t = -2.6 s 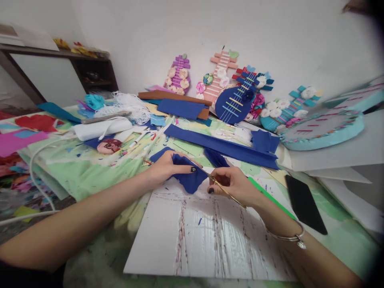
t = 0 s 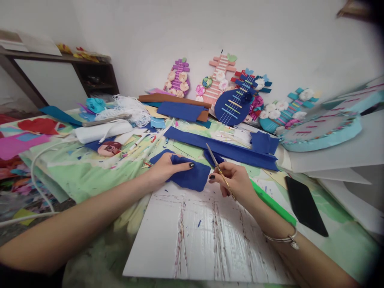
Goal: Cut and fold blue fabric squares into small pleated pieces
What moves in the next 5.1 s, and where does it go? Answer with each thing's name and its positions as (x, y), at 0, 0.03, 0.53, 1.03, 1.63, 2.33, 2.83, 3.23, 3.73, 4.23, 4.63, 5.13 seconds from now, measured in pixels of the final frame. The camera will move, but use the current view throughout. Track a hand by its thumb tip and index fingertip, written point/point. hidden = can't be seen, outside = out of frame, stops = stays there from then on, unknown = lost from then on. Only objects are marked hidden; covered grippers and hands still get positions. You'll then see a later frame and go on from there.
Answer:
blue fabric square: (191, 175) (191, 174) (192, 173) (192, 172) (191, 192) (194, 181) (187, 166) (189, 163) stops
gold-handled scissors: (219, 170) (219, 169) (223, 169) (226, 165) (218, 177) (224, 172) (219, 181) (215, 182) stops
left hand: (195, 164)/(193, 164) (195, 163)/(193, 163) (195, 164)/(194, 161) (184, 152)/(192, 167) (194, 187)/(197, 191) (200, 187)/(203, 181) (192, 158)/(192, 153) (195, 157)/(195, 153) stops
right hand: (206, 176)/(214, 177) (206, 176)/(214, 176) (209, 174)/(219, 172) (214, 173)/(219, 170) (207, 188)/(209, 180) (206, 179)/(220, 176) (202, 180)/(213, 186) (200, 184)/(208, 192) (202, 182)/(207, 193) (203, 180)/(207, 193) (203, 180)/(209, 194) (201, 181)/(209, 196)

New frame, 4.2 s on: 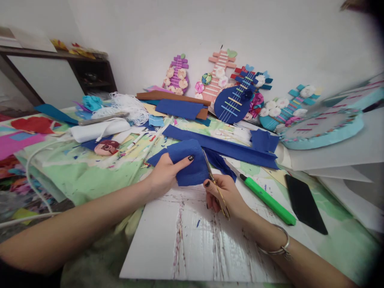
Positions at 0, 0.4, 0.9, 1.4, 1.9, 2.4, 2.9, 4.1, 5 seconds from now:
blue fabric square: (189, 163) (190, 163) (189, 163) (189, 165) (189, 164) (190, 174) (195, 171) (198, 170) (200, 178)
gold-handled scissors: (214, 182) (214, 182) (214, 183) (215, 185) (224, 171) (255, 165) (260, 176) stops
left hand: (195, 156)/(195, 152) (195, 157)/(196, 152) (196, 157)/(196, 154) (196, 156)/(196, 153) (196, 157)/(195, 152) (198, 170)/(197, 164) (196, 163)/(197, 155) (191, 183)/(197, 188) (199, 181)/(202, 178)
right hand: (202, 180)/(207, 193) (202, 180)/(208, 194) (200, 181)/(208, 196) (198, 183)/(208, 196) (212, 167)/(217, 183) (260, 172)/(257, 167) (228, 165)/(224, 168) (213, 182)/(207, 186) (206, 184)/(203, 184)

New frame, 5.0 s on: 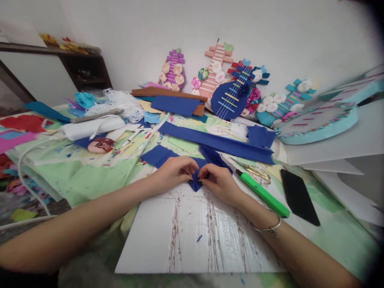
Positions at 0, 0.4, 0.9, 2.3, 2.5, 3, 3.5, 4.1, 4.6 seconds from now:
left hand: (194, 176)/(198, 173) (193, 177)/(198, 173) (194, 174)/(197, 174) (193, 178)/(196, 184) (192, 178)/(196, 184) (191, 189)/(197, 193) (182, 193)/(194, 191) (185, 192)/(200, 187) (184, 193)/(198, 191)

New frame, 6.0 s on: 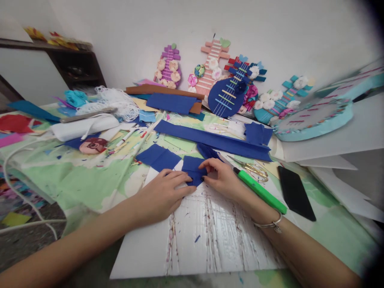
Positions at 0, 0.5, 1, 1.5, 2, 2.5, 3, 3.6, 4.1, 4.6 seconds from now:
left hand: (181, 193)/(196, 191) (181, 186)/(187, 176) (186, 171)/(191, 169) (186, 171)/(192, 169) (185, 172)/(191, 171) (184, 175)/(190, 169) (184, 179)/(191, 166) (175, 171)/(189, 161) (181, 172)/(186, 174) (186, 181)/(193, 169)
right hand: (205, 177)/(200, 170) (203, 180)/(191, 184) (200, 186)/(190, 192) (200, 189)/(190, 195) (198, 190)/(188, 194) (198, 190)/(188, 194) (198, 190)/(186, 193) (197, 190)/(187, 194) (201, 185)/(194, 189) (198, 182)/(190, 178)

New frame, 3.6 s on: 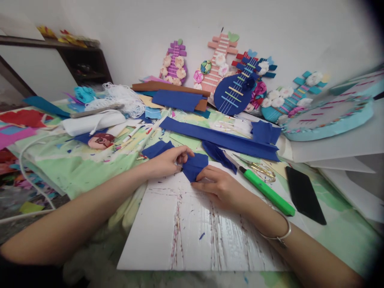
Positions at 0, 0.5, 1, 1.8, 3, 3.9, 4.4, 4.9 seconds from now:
blue fabric square: (194, 166) (192, 167) (192, 166) (198, 174) stops
left hand: (180, 169)/(194, 160) (186, 170)/(191, 172) (191, 179)/(198, 167) (189, 171)/(198, 166) (186, 176)/(195, 181) (193, 176)/(193, 181) (190, 174)/(192, 178) (191, 176)/(192, 177)
right hand: (202, 189)/(192, 192) (207, 184)/(199, 187) (203, 181)/(195, 177) (201, 182)/(196, 168) (213, 179)/(206, 182) (209, 176)/(200, 180) (207, 175)/(200, 175) (211, 179)/(205, 186)

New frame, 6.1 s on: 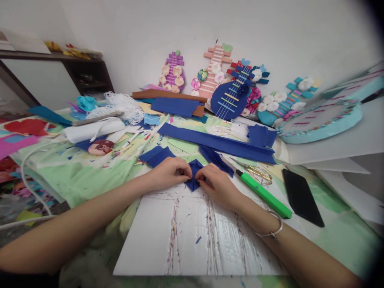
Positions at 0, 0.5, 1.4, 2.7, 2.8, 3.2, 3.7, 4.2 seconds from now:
left hand: (188, 177)/(190, 179) (189, 176)/(190, 179) (193, 185)/(194, 190) (185, 195)/(193, 191) (184, 195)/(193, 191) (184, 195)/(197, 187) (184, 195)/(196, 192) (183, 195)/(195, 192)
right hand: (200, 180)/(196, 182) (199, 179)/(195, 181) (199, 180)/(193, 180) (200, 179)/(194, 176) (200, 179)/(194, 176) (200, 179)/(194, 176) (200, 179)/(194, 177) (204, 182)/(197, 172)

